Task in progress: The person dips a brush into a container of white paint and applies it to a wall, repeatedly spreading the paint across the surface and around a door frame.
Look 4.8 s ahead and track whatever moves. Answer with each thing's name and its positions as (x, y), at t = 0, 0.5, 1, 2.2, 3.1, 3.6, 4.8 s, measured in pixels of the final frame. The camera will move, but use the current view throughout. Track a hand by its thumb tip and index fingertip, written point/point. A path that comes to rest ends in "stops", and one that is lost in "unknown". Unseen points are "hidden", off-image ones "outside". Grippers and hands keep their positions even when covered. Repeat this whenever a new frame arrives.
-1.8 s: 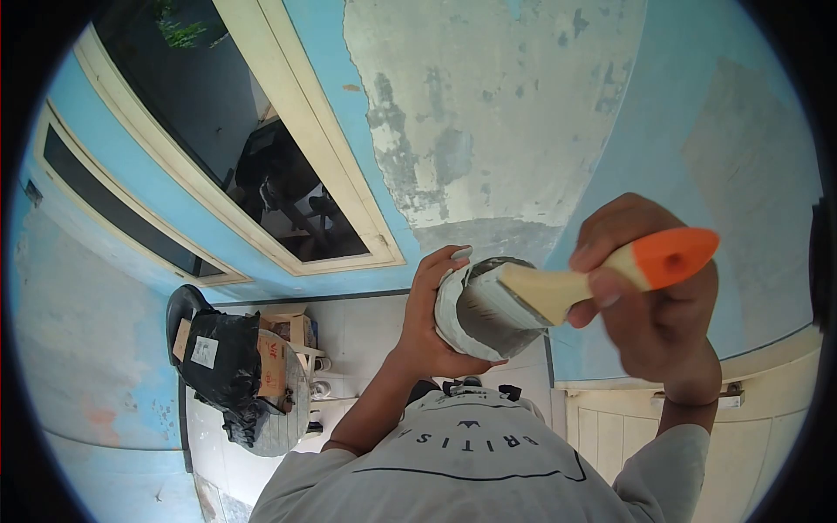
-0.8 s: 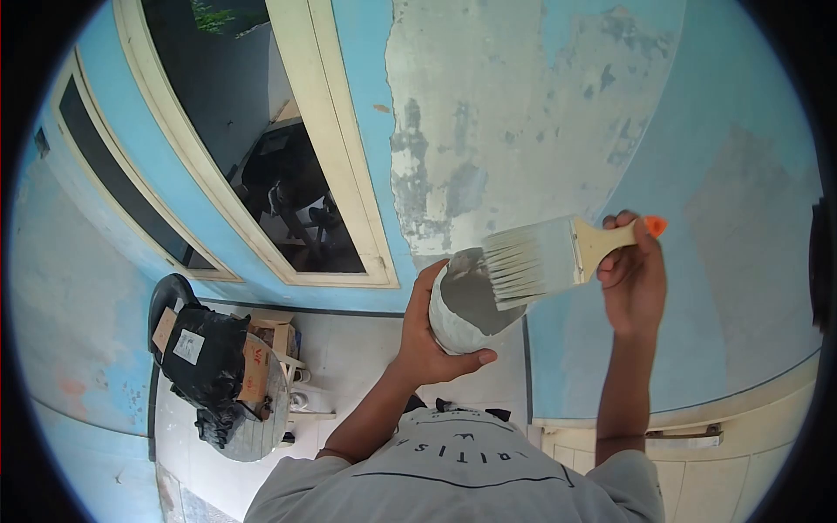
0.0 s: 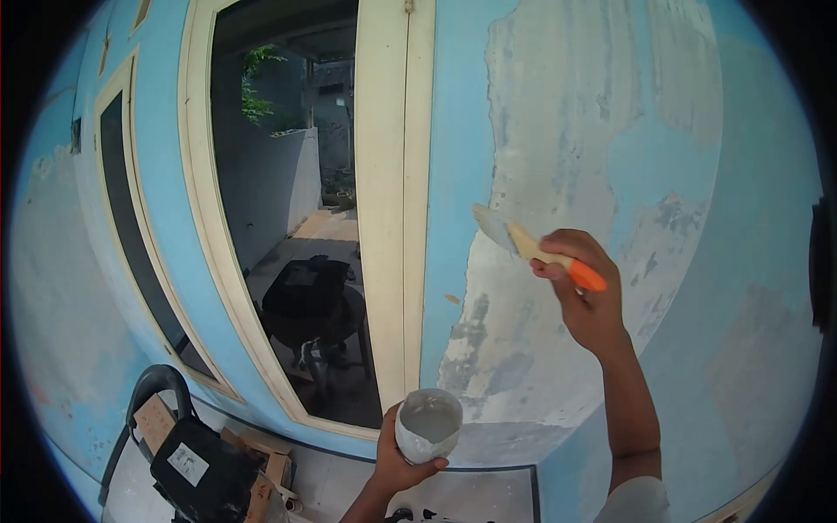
paintbrush with orange-tipped handle: (523, 242) (465, 101) (448, 211) (434, 336) (431, 327) (434, 332) (492, 279)
white plastic paint container: (429, 425) (359, 376) (356, 360) (342, 364) (342, 370) (339, 377) (351, 374)
left hand: (448, 461)/(412, 405) (373, 406)/(348, 363) (367, 388)/(348, 347) (353, 393)/(332, 354) (353, 399)/(330, 359) (350, 407)/(328, 366) (360, 404)/(341, 366)
right hand: (571, 253)/(562, 237) (488, 131)/(480, 115) (464, 233)/(455, 215) (445, 360)/(432, 348) (448, 351)/(436, 342) (439, 366)/(428, 354) (491, 317)/(487, 305)

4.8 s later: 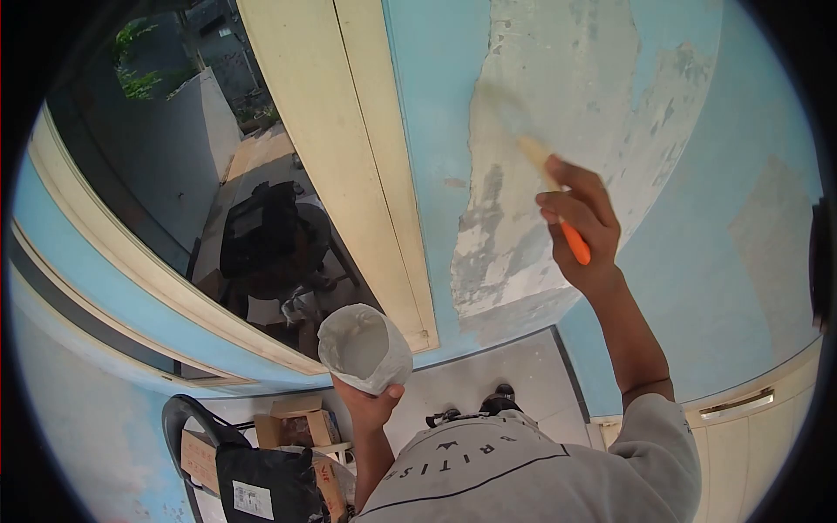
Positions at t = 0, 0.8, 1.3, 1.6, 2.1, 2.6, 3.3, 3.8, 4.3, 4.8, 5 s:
paintbrush with orange-tipped handle: (534, 152) (561, 165) (465, 317) (537, 199) (468, 298) (457, 286) (482, 294) (544, 162) (574, 337) (750, 438) (738, 471)
white plastic paint container: (364, 348) (370, 339) (370, 333) (374, 332) (371, 336) (368, 337) (379, 359) (434, 402) (547, 458) (628, 466) (640, 466)
left hand: (398, 389)/(343, 337) (404, 378)/(350, 331) (406, 374)/(349, 325) (409, 371)/(354, 324) (407, 373)/(349, 327) (407, 377)/(343, 327) (418, 400)/(351, 350) (485, 434)/(399, 396) (592, 464)/(514, 455) (645, 476)/(607, 458) (655, 481)/(619, 457)
right hand: (542, 208)/(542, 195) (556, 223)/(561, 215) (474, 323)/(472, 317) (551, 241)/(551, 234) (479, 301)/(479, 296) (468, 303)/(468, 297) (487, 307)/(487, 301) (552, 202)/(555, 187) (592, 323)/(587, 323) (779, 420)/(776, 406) (751, 456)/(753, 452)

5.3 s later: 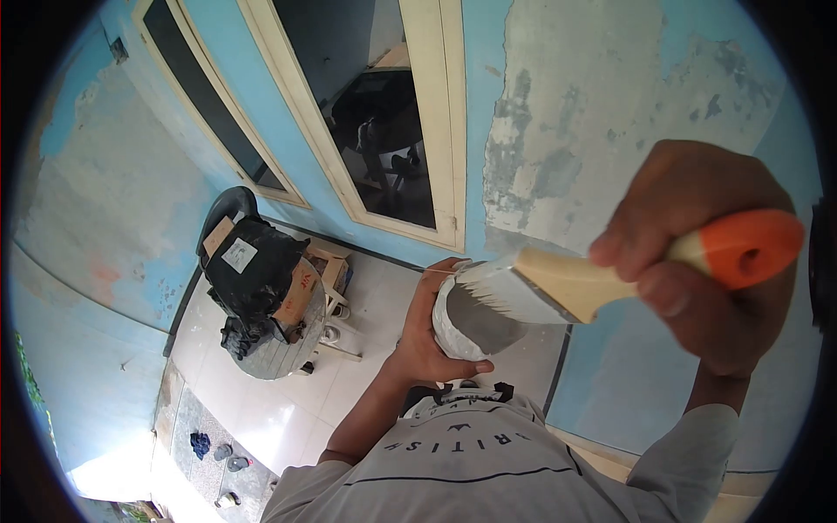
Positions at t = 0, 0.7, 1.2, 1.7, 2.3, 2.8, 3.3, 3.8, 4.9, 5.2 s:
paintbrush with orange-tipped handle: (569, 284) (622, 306) (646, 296) (550, 298) (552, 262) (498, 208) (509, 143) (487, 172) (477, 184) (473, 205)
white plastic paint container: (479, 312) (514, 333) (515, 321) (506, 313) (479, 306) (451, 250) (383, 180) (364, 182) (380, 171) (373, 168)
left hand: (488, 367)/(463, 270) (519, 387)/(495, 286) (522, 378)/(494, 274) (507, 373)/(486, 263) (488, 367)/(457, 263) (460, 293)/(436, 220) (386, 208)/(379, 171) (363, 206)/(360, 174) (374, 193)/(376, 166) (369, 189)/(369, 164)
right hand: (638, 292)/(643, 262) (632, 271)/(630, 257) (704, 253)/(692, 251) (575, 270)/(575, 264) (614, 223)/(599, 221) (547, 201)/(542, 203) (528, 160)/(529, 155) (488, 187)/(492, 189) (472, 193)/(472, 202) (471, 211)/(465, 221)

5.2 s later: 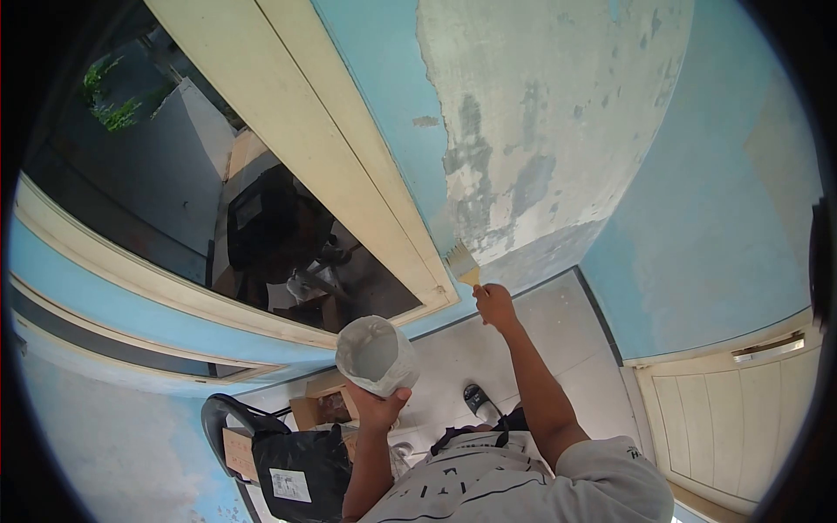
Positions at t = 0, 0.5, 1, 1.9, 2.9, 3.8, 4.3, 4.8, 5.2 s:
paintbrush with orange-tipped handle: (471, 277) (480, 152) (468, 258) (455, 208) (506, 203) (491, 237) (492, 237) (487, 273) (492, 256)
white plastic paint container: (375, 356) (367, 354) (354, 361) (353, 358) (367, 361) (377, 355) (374, 358) (370, 361) (367, 362)
left hand: (406, 393)/(357, 346) (396, 395)/(346, 342) (383, 402)/(336, 352) (383, 397)/(336, 344) (399, 406)/(340, 351) (406, 400)/(363, 342) (403, 402)/(358, 346) (403, 408)/(351, 348) (394, 409)/(348, 350)
right hand: (476, 286)/(475, 298) (493, 181)/(483, 199) (473, 269)/(475, 281) (469, 224)/(470, 238) (515, 221)/(508, 232) (495, 250)/(494, 258) (499, 248)/(500, 263) (490, 282)/(491, 292) (497, 267)/(493, 277)

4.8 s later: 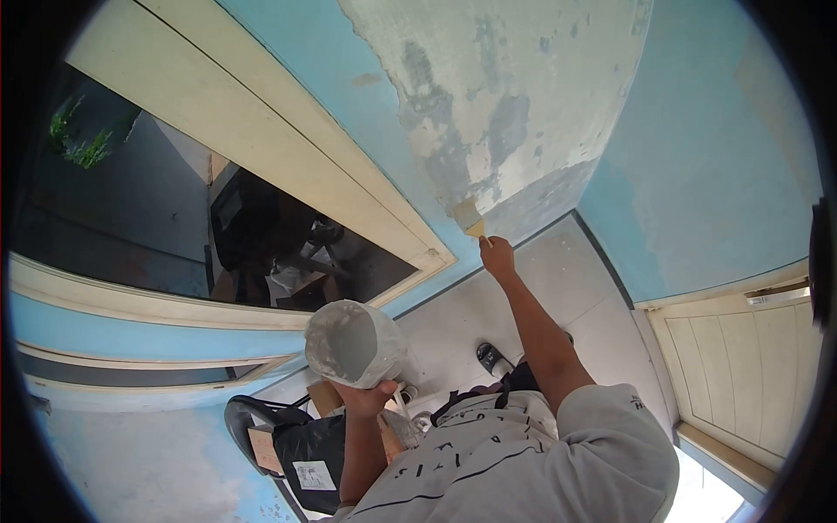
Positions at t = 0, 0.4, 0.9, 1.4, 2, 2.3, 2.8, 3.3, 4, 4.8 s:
paintbrush with orange-tipped handle: (476, 229) (477, 211) (461, 232) (453, 233) (453, 238) (464, 224) (465, 234) (468, 226) (464, 233) (446, 211)
white plastic paint container: (354, 345) (350, 347) (345, 354) (344, 355) (340, 356) (341, 355) (343, 352) (340, 353) (339, 352) (340, 346)
left hand: (393, 391)/(336, 333) (382, 394)/(332, 336) (379, 397)/(326, 340) (377, 395)/(321, 347) (372, 396)/(316, 345) (373, 394)/(317, 347) (376, 391)/(322, 340) (372, 393)/(324, 340) (372, 389)/(321, 338) (374, 388)/(320, 333)
right hand: (481, 239)/(484, 248) (483, 222)/(481, 233) (466, 241)/(464, 253) (460, 244)/(456, 256) (459, 246)/(457, 259) (471, 234)/(468, 246) (472, 246)/(469, 259) (475, 234)/(475, 246) (471, 243)/(471, 254) (452, 224)/(453, 230)

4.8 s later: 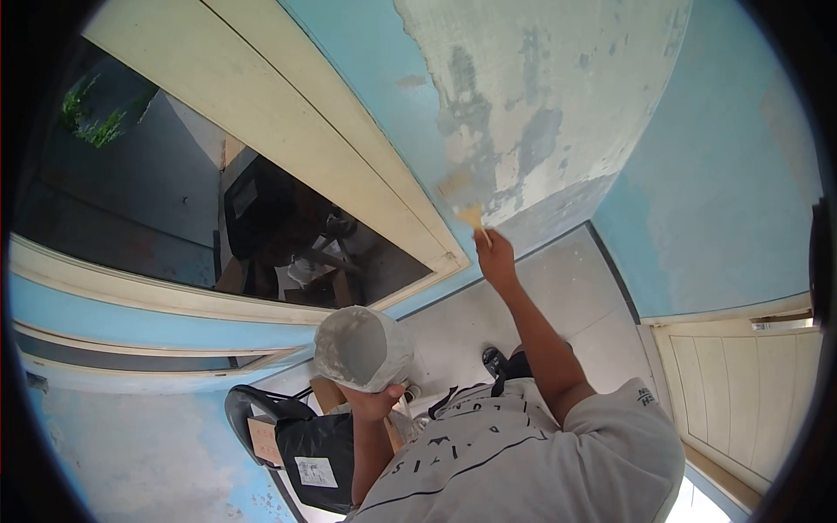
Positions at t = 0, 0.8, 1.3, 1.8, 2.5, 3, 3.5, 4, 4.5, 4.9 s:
paintbrush with orange-tipped handle: (471, 217) (490, 236) (526, 138) (501, 216) (616, 250) (609, 230) (580, 273) (589, 359) (608, 436) (589, 420)
white plastic paint container: (362, 349) (362, 350) (363, 356) (398, 370) (533, 378) (564, 399) (532, 446) (483, 498) outside outside
left hand: (396, 393)/(340, 334) (397, 393)/(354, 337) (398, 400)/(341, 344) (444, 406)/(370, 367) (589, 395)/(503, 371) (611, 402)/(526, 404) (584, 443)/(494, 452) (528, 508)/(450, 493) outside outside
right hand: (477, 231)/(477, 237) (493, 247)/(497, 256) (540, 168)/(528, 190) (505, 225)/(507, 243) (632, 267)/(622, 270) (632, 252)/(617, 244) (618, 265)/(604, 257) (624, 339)/(610, 331) (676, 431)/(649, 413) (648, 419)/(623, 402)

